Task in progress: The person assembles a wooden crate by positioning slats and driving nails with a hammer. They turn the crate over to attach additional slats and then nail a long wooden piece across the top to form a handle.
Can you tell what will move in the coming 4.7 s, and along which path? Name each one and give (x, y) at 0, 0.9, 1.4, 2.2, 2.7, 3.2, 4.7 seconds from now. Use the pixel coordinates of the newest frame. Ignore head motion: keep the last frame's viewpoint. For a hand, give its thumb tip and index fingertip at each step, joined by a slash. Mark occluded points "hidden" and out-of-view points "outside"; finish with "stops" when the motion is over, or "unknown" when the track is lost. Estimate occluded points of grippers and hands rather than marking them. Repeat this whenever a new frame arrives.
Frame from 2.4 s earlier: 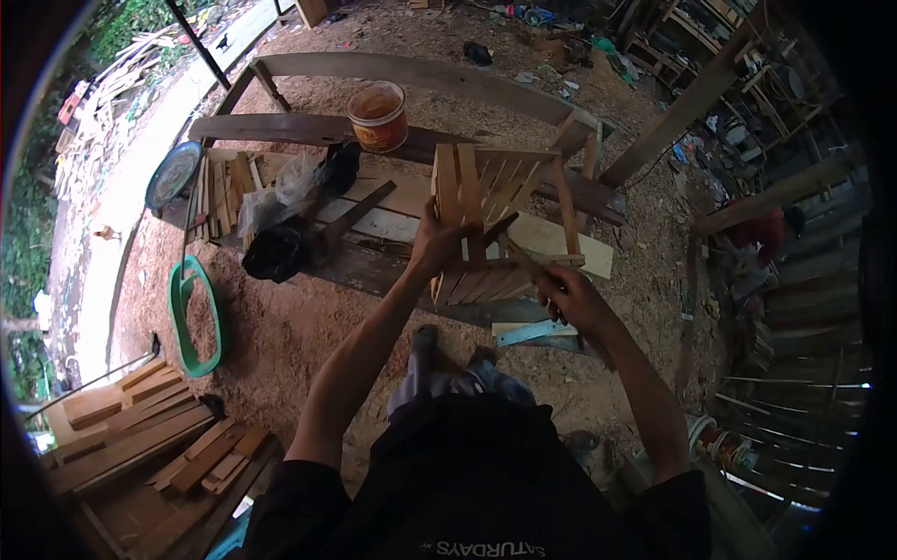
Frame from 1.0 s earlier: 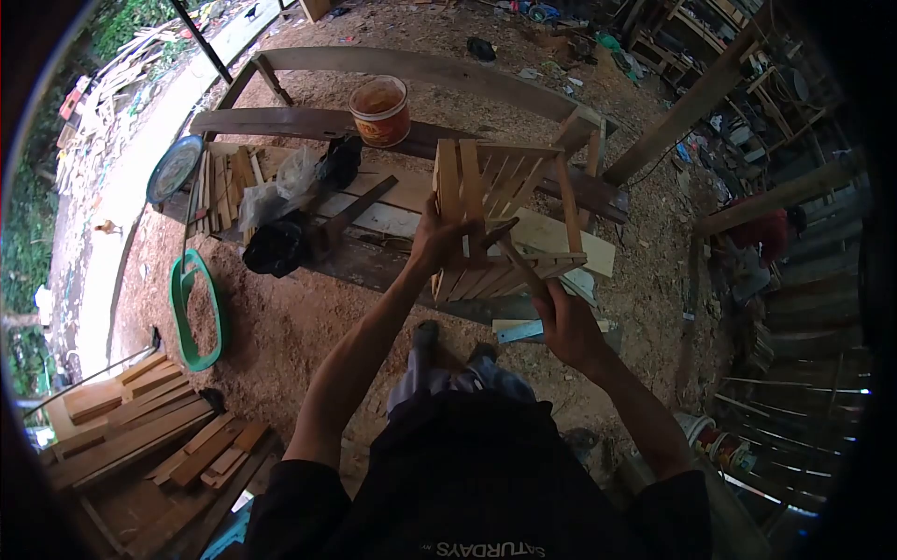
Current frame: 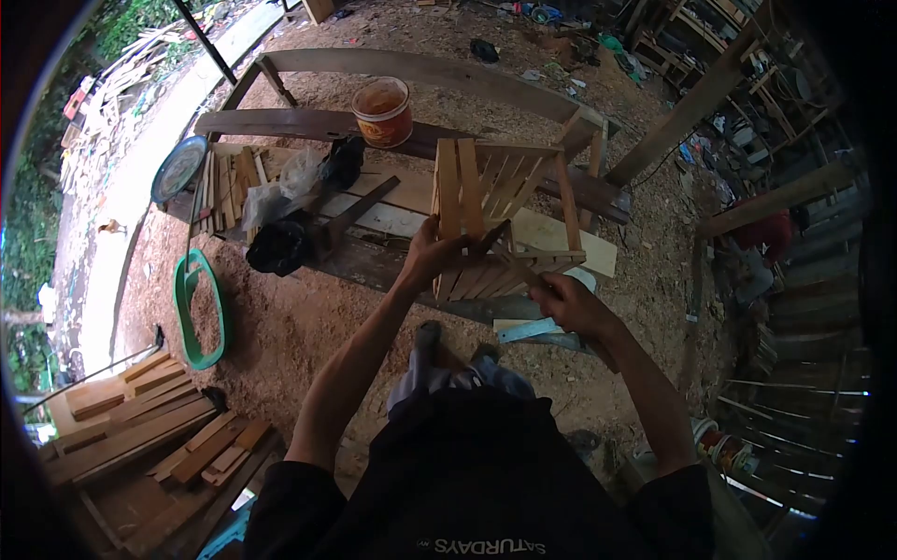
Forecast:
right hand: (533, 290)/(536, 298) (527, 310)/(540, 305) stops

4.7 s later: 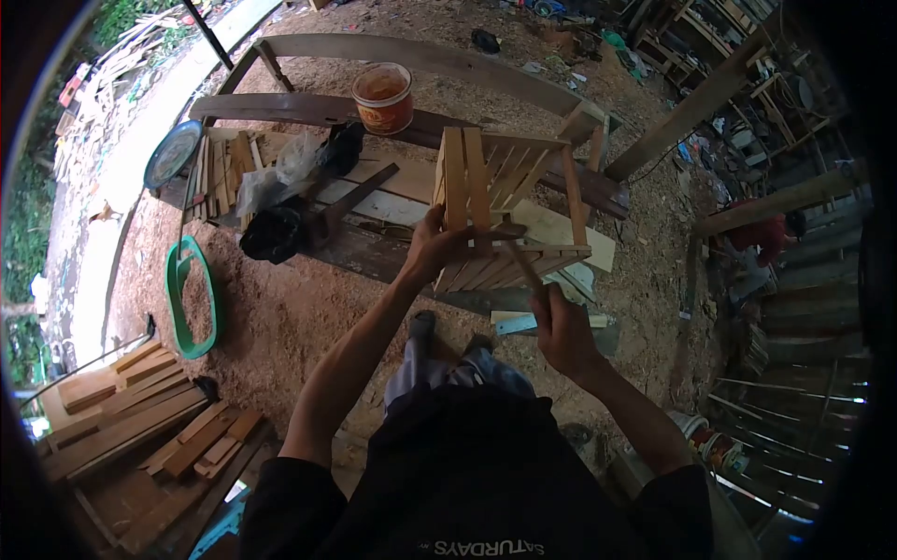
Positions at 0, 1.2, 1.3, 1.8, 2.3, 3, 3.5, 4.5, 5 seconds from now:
slatted wooden crate: (507, 209) (508, 209) (508, 209) (509, 209) (508, 212) (503, 202) (503, 206) (492, 209) (491, 197)
wooden-handled hammer: (528, 270) (522, 277) (534, 268) (519, 282) (598, 287) (567, 269) (568, 271) (571, 172) (588, 213)
left hand: (475, 228)/(468, 207) (472, 229)/(463, 209) (473, 229)/(465, 207) (474, 226)/(468, 207) (451, 161)/(430, 145) (483, 128)/(484, 131) (491, 152)/(493, 137) (435, 187)/(426, 169) (407, 199)/(413, 195)
right hand: (533, 303)/(543, 303) (532, 302)/(542, 298) (534, 301)/(544, 296) (531, 307)/(541, 303) (583, 269)/(590, 278) (557, 241)/(562, 252) (558, 249)/(564, 260) (547, 160)/(565, 167) (567, 202)/(581, 203)

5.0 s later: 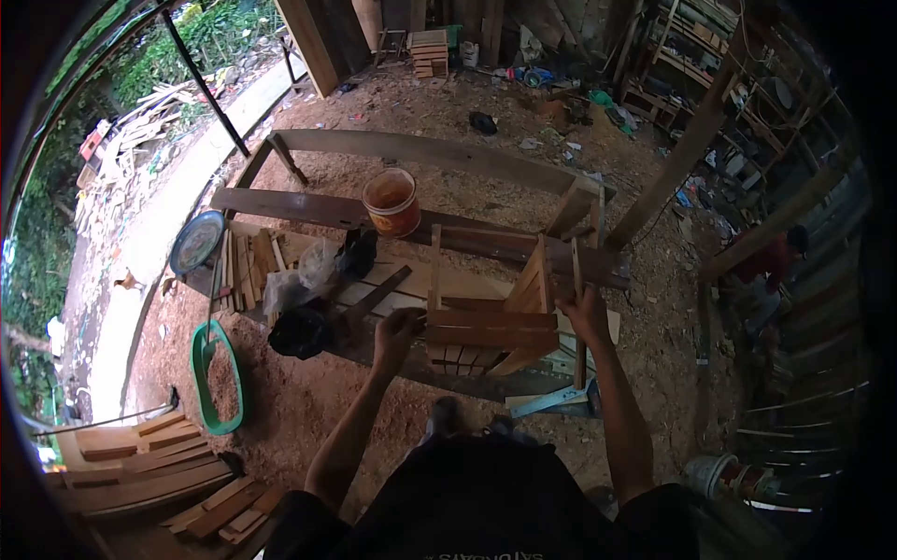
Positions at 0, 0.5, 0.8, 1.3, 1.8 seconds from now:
wooden-handled hammer: (579, 308) (582, 329) stops
right hand: (559, 301)/(572, 300) (559, 320)/(575, 319) stops

